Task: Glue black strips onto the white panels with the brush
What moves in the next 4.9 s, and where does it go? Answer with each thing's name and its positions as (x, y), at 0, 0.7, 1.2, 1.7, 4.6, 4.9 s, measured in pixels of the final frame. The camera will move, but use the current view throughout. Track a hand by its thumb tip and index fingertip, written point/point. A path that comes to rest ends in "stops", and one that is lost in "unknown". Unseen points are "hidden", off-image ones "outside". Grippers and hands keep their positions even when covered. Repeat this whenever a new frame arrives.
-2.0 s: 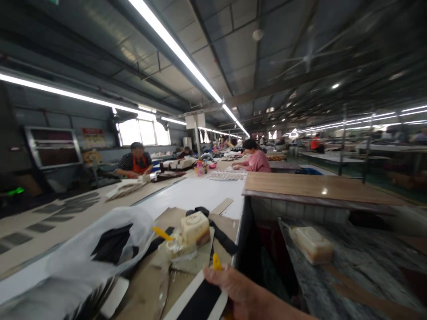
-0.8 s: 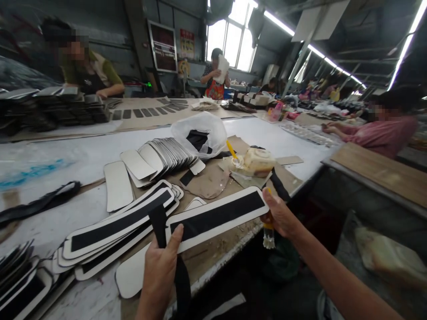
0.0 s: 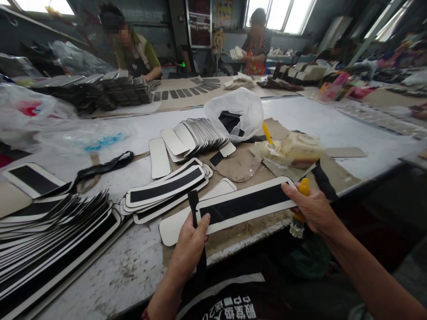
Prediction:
yellow-handled glue brush: (300, 208) (294, 211) (269, 198) (233, 181) (253, 175) (201, 210)
white panel with black strip: (246, 204) (242, 212) (224, 204) (193, 194) (165, 182) (165, 182)
bunch of black strips: (196, 222) (197, 237) (164, 238) (132, 234) (161, 228) (160, 229)
left hand: (211, 212)/(209, 213) (214, 225)/(214, 218) (185, 230)/(180, 236) (152, 215)/(147, 230) (167, 224)/(170, 229) (166, 227)/(170, 231)
right hand: (283, 186)/(286, 192) (277, 186)/(282, 195) (256, 174)/(263, 186) (219, 163)/(228, 172) (248, 174)/(243, 178) (203, 202)/(201, 207)

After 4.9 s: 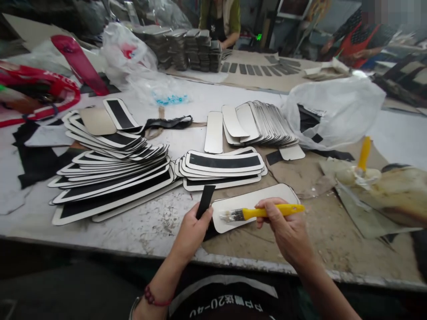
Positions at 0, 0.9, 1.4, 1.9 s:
yellow-handled glue brush: (260, 212) (293, 205) (310, 198) (282, 220)
white rounded panel: (252, 205) (245, 210) stops
right hand: (268, 205)/(259, 207) (296, 202)/(291, 208) (307, 198)/(302, 196) (278, 219)/(273, 214)

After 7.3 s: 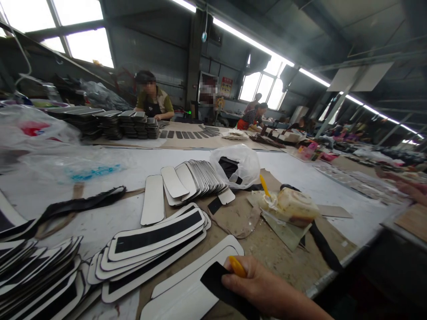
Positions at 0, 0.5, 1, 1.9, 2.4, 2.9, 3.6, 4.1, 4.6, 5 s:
yellow-handled glue brush: (236, 267) (193, 291) (171, 298) (161, 307) (232, 267) (246, 259) (236, 258) (236, 254) (250, 254) (257, 267)
white rounded panel: hidden (189, 304) (190, 300) (196, 298) (198, 298) (199, 297) (196, 298) (196, 300) (199, 298) (206, 298)
single black strip: (225, 288) (184, 318) (184, 315) outside (204, 298) (198, 297) (196, 298) (196, 300) (199, 297) (205, 297)
right hand: (221, 283)/(230, 291) (179, 307)/(194, 315) (163, 314)/(176, 315) outside/(172, 313) (230, 284)/(233, 280) (237, 266)/(240, 268) (231, 261)/(238, 260) (232, 262)/(237, 257) (243, 253)/(246, 259) (237, 262)/(250, 273)

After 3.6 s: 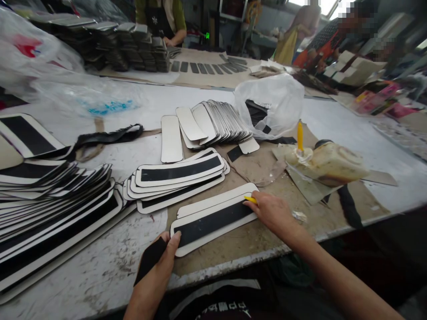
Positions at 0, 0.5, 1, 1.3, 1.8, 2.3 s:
yellow-handled glue brush: (252, 201) (252, 198) (268, 201) (277, 213) (278, 235) (280, 231)
white rounded panel: (213, 223) (212, 222) (216, 223) (223, 225) (222, 232) (223, 230)
bunch of black strips: (151, 258) (151, 257) (151, 256) (144, 264) (124, 275) (127, 280)
single black strip: (213, 223) (212, 222) (216, 222) (222, 225) (221, 231) (221, 229)
right hand: (247, 202)/(254, 203) (248, 203)/(254, 200) (262, 198)/(262, 203) (255, 205)/(267, 215) (263, 209)/(271, 217) (261, 210)/(271, 218)

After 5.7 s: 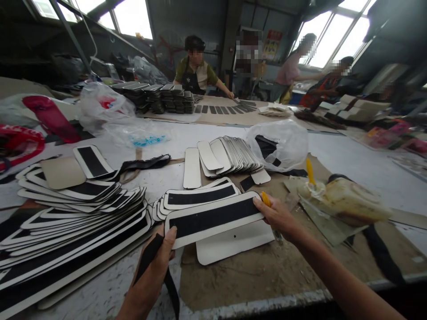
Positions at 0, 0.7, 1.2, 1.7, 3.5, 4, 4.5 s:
yellow-handled glue brush: (270, 210) (279, 209) (287, 235) (279, 223) (332, 177) (344, 183) (326, 218)
white rounded panel: (215, 219) (222, 224) (227, 227) (227, 220) (198, 196) stops
bunch of black strips: (153, 258) (161, 264) (157, 263) hidden hidden hidden (184, 262)
single black strip: (215, 218) (222, 223) (227, 225) (227, 218) (198, 196) stops
left hand: (177, 226)/(176, 217) (188, 234)/(184, 225) (191, 239)/(184, 243) unknown
right hand: (254, 198)/(258, 208) (265, 205)/(273, 216) (274, 204)/(277, 215) (262, 202)/(269, 214) (323, 177)/(323, 179) (349, 176)/(344, 180) (333, 210)/(326, 212)

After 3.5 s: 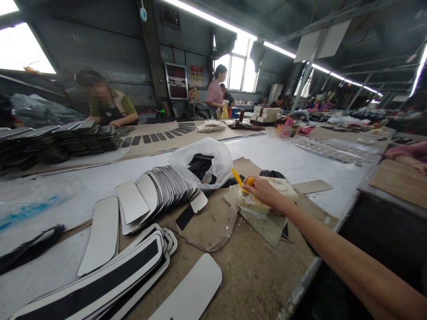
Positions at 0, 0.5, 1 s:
yellow-handled glue brush: (250, 183) (258, 187) (241, 244)
right hand: (243, 187)/(245, 188) (258, 179)/(258, 183) (240, 235)/(243, 234)

